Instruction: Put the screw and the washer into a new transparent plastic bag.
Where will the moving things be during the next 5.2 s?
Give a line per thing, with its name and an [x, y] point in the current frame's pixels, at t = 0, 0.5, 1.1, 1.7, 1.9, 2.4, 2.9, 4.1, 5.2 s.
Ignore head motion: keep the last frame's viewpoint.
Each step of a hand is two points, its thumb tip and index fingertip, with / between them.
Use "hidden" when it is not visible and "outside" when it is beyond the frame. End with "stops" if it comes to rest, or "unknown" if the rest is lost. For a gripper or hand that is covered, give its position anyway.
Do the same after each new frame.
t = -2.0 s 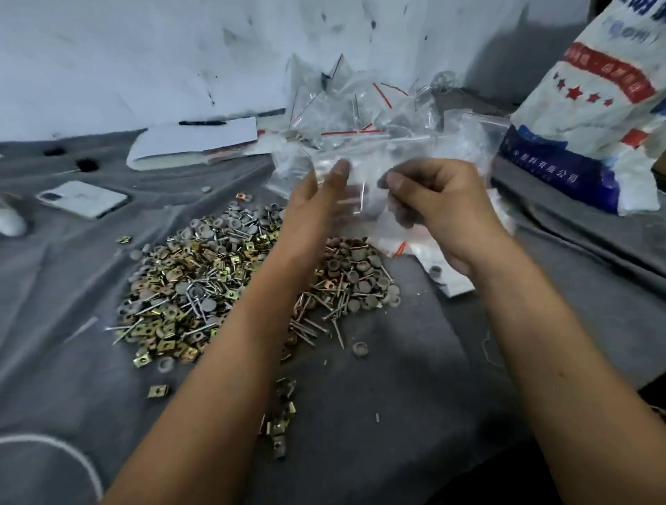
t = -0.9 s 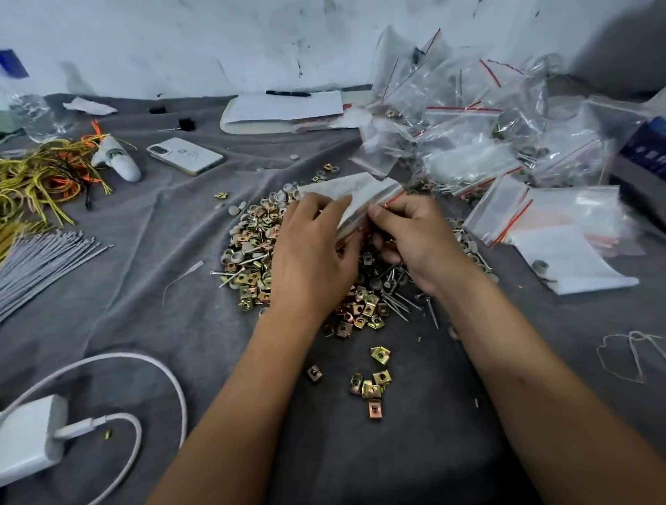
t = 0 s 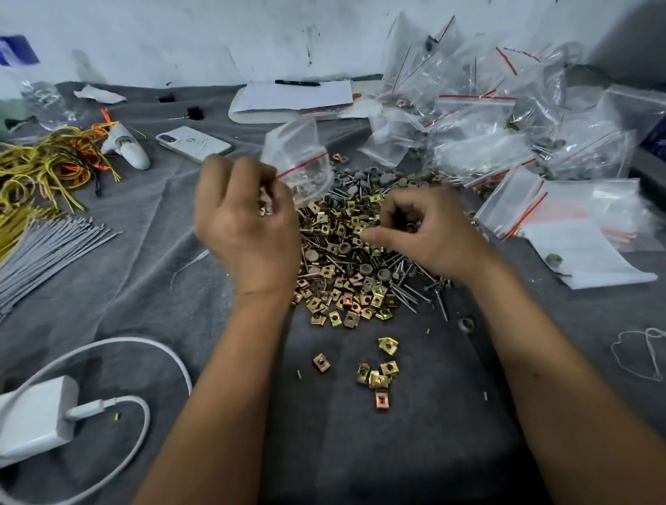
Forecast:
clear zip bag with red stripe: [296, 165] [273, 192] [330, 200] [330, 202] [327, 199] [329, 199] [335, 198] [332, 196] [326, 196]
silver screw: hidden [402, 298] [365, 214] hidden hidden hidden hidden hidden hidden
silver screw: hidden hidden hidden hidden [400, 298] [390, 203] hidden hidden hidden
left hand: [261, 187]/[266, 187] [331, 223]/[335, 227] [348, 209]/[353, 215] [332, 208]/[336, 217] [330, 208]/[334, 216] [345, 212]/[348, 220] [341, 209]/[345, 216] [354, 214]/[354, 222] [345, 210]/[348, 218]
right hand: [359, 237]/[386, 236] [387, 295]/[384, 281] [371, 208]/[373, 198] [388, 222]/[395, 214] [382, 295]/[389, 275] [382, 213]/[387, 198] [375, 213]/[384, 195] [379, 208]/[379, 185] [381, 209]/[378, 202]

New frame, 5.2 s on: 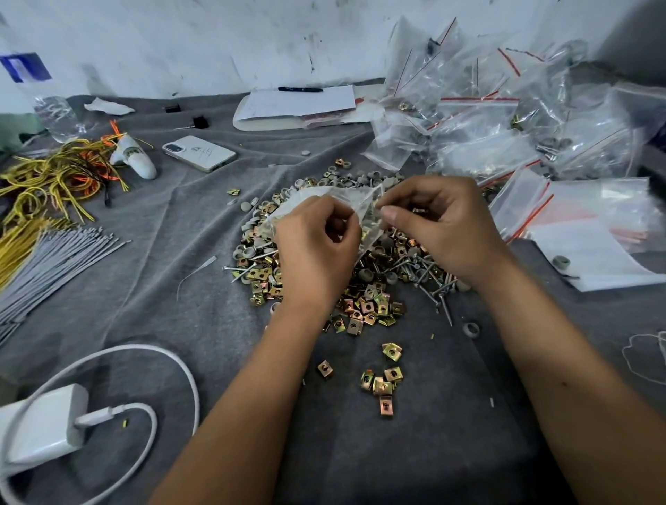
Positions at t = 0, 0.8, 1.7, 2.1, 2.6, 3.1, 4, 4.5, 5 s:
clear zip bag with red stripe: [328, 202] [337, 203] [332, 199] [339, 205] [343, 206] [333, 206] [354, 208] [356, 221] [360, 214]
silver screw: hidden [398, 265] [378, 223] hidden hidden hidden hidden hidden hidden
left hand: [348, 216]/[350, 224] [344, 216]/[348, 224] [354, 216]/[355, 225] [347, 211]/[349, 214] [356, 219]/[359, 221] [321, 205]/[327, 210] [346, 217]/[349, 223] [324, 211]/[337, 212] [318, 226]/[328, 220]
right hand: [383, 214]/[380, 207] [402, 275]/[400, 257] [370, 228]/[369, 212] [380, 252]/[390, 245] [384, 258]/[388, 245] [360, 281]/[360, 267] [372, 216]/[367, 207] [390, 240]/[377, 220] [410, 219]/[414, 208]

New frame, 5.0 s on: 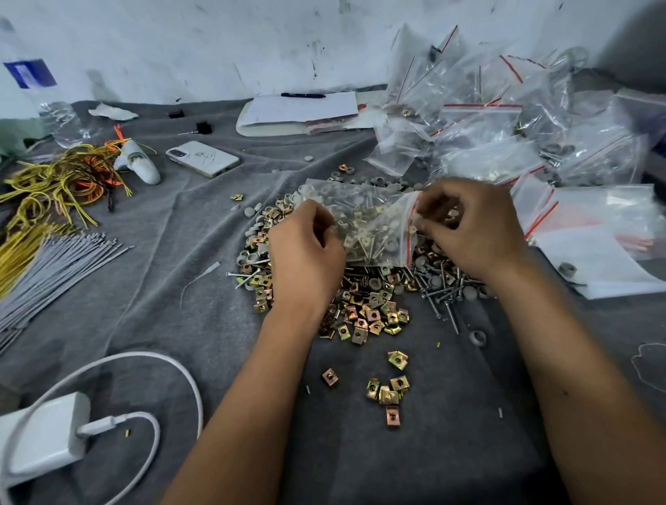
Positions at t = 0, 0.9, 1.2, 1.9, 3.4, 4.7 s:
clear zip bag with red stripe: [364, 221] [349, 228] [325, 210] [324, 207] [322, 205] [331, 207]
left hand: [322, 233]/[332, 226] [276, 213]/[286, 195] [400, 225]/[372, 224] [335, 221]/[346, 233] [337, 216]/[343, 227] [353, 221]/[357, 233]
right hand: [415, 225]/[419, 215] [386, 292]/[404, 259] [388, 280]/[385, 245] [392, 275]/[386, 257] [374, 254]/[373, 247] [375, 243]/[370, 227]

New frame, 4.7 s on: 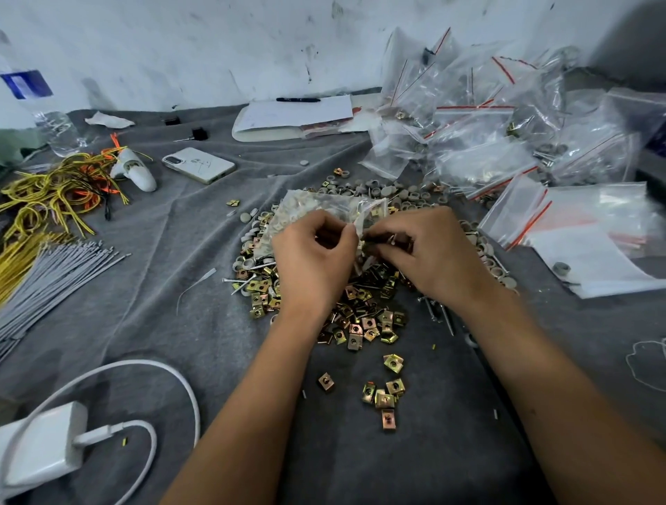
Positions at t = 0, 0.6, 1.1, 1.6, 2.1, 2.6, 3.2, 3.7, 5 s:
left hand: [347, 225]/[351, 237] [327, 219]/[335, 228] [339, 222]/[345, 233] [341, 221]/[346, 230] [310, 215]/[318, 224] [345, 222]/[350, 232] [309, 215]/[317, 226] [324, 215]/[332, 226] [306, 214]/[313, 225]
right hand: [370, 246]/[364, 230] [385, 241]/[382, 226] [392, 213]/[390, 207] [373, 229]/[369, 217] [382, 245]/[376, 232] [370, 237]/[369, 221] [360, 280]/[363, 268] [370, 246]/[361, 231] [327, 345]/[333, 325]

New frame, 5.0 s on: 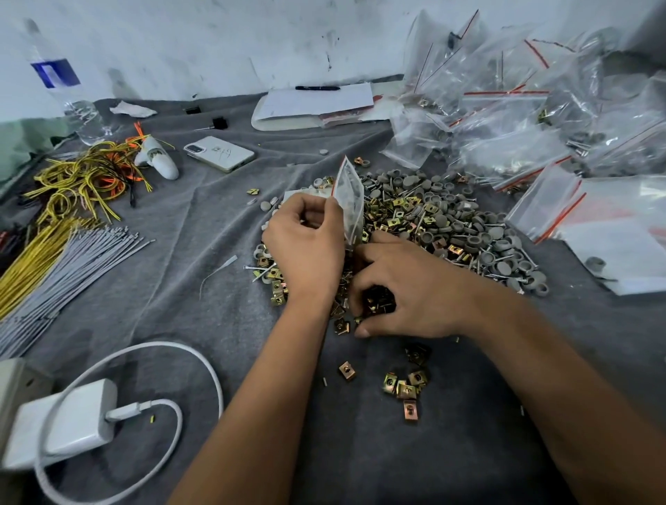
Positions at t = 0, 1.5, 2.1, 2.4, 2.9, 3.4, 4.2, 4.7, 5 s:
clear zip bag with red stripe: [339, 198] [340, 199] [337, 196] [338, 201] [342, 195] [344, 196] [351, 198] [363, 201] [364, 205]
left hand: [328, 203]/[335, 213] [355, 210]/[359, 217] [340, 216]/[358, 206] [324, 214]/[342, 202] [349, 218]/[366, 205] [380, 225]/[384, 214] [380, 218]/[375, 212] [366, 209]/[363, 207] [352, 207]/[347, 205]
right hand: [348, 334]/[354, 315] [397, 210]/[383, 199] [369, 257]/[372, 265] [344, 310]/[352, 297] [379, 224]/[379, 229] [396, 217]/[397, 227] [405, 216]/[411, 218] [412, 195]/[414, 197] [411, 198]/[412, 201]

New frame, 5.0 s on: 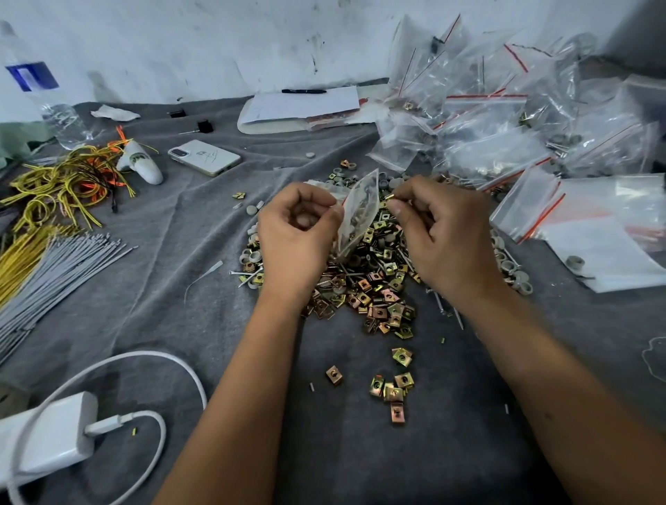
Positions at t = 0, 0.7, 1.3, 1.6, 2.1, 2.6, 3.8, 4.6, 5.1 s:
clear zip bag with red stripe: [349, 208] [356, 217] [348, 213] [335, 209] [336, 210] [332, 211] [243, 192] [263, 206] [282, 224]
left hand: [338, 210]/[332, 208] [340, 211]/[339, 208] [355, 232]/[357, 222] [397, 233]/[385, 209] [371, 222]/[371, 215] [390, 244]/[374, 222] [239, 205]/[245, 205] [287, 213]/[288, 214] [339, 235]/[339, 228]
right hand: [395, 200]/[396, 204] [386, 220]/[382, 217] [426, 189]/[422, 183] [394, 203]/[394, 194] [388, 214]/[380, 212] [394, 210]/[389, 207] [272, 317]/[283, 298] [333, 261]/[330, 256] [355, 236]/[349, 230]

